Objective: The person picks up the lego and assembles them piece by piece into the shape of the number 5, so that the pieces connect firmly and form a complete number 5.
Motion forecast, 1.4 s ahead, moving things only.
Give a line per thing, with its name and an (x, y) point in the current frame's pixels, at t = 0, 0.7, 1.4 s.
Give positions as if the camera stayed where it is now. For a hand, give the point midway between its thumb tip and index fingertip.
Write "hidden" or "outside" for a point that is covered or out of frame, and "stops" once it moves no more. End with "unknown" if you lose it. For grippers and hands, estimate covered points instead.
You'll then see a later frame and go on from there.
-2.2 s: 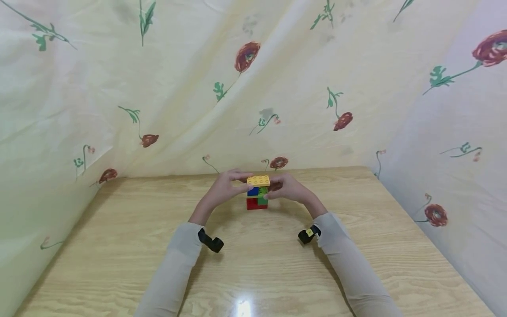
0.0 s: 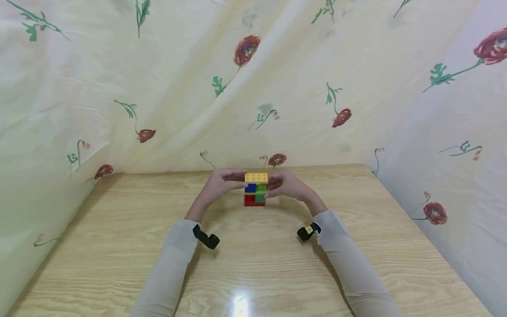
left hand: (256, 179) (252, 176) (245, 172)

